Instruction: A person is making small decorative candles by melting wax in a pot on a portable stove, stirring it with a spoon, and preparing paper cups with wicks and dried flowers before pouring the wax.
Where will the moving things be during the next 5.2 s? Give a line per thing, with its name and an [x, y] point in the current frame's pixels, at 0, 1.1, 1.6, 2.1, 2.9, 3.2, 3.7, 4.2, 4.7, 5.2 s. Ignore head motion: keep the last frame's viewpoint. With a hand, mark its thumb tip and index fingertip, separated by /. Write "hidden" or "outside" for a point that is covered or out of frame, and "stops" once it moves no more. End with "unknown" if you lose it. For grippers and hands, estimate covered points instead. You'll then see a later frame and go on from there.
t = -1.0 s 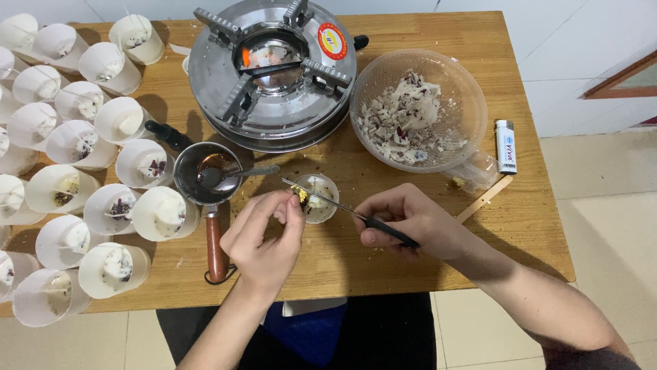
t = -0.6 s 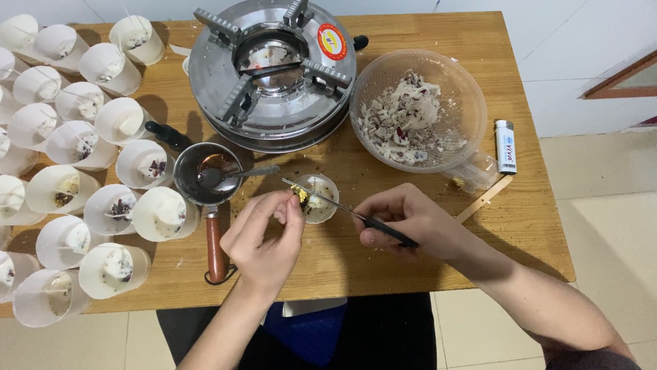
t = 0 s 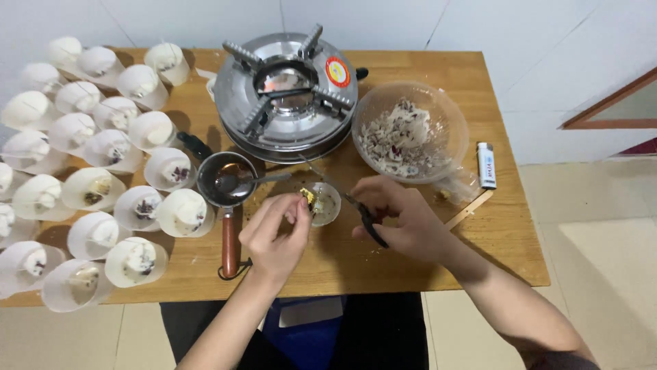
black-handled scissors: [364, 214] [389, 230] [399, 247] stops
yellow dried flower: [307, 195] [298, 193] [301, 194] [317, 197] [344, 182] [344, 182] hidden hidden hidden hidden
white candle cup with wax and petals: [321, 203] [321, 203] [321, 203] [321, 203] [321, 203] [321, 203] [319, 199] [312, 207] [311, 217] [308, 217]
left hand: [302, 197]/[306, 198] [292, 196]/[291, 194] [298, 196]/[295, 186] [306, 199]/[309, 198] [277, 200]/[285, 190] [286, 218]/[298, 203] [314, 234]/[292, 196] [321, 235]/[280, 188] [329, 231]/[277, 203] [328, 235]/[274, 202]
right hand: [357, 228]/[350, 192] [393, 224]/[389, 211] [314, 204]/[305, 186] [320, 201]/[318, 197] [358, 184]/[352, 171] [354, 190]/[317, 161] [327, 222]/[305, 156] [319, 231]/[305, 158] [317, 244]/[307, 172] [318, 244]/[312, 165]

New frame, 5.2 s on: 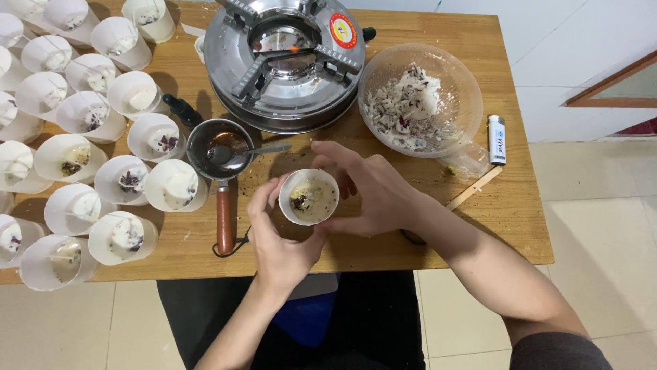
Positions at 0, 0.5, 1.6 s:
white candle cup with wax and petals: [309, 197] [312, 199] [94, 5]
left hand: [331, 216]/[276, 180] [331, 217]/[277, 183] [147, 30]/outside
right hand: [320, 225]/[317, 141] [322, 230]/[319, 141] [367, 199]/[358, 138]

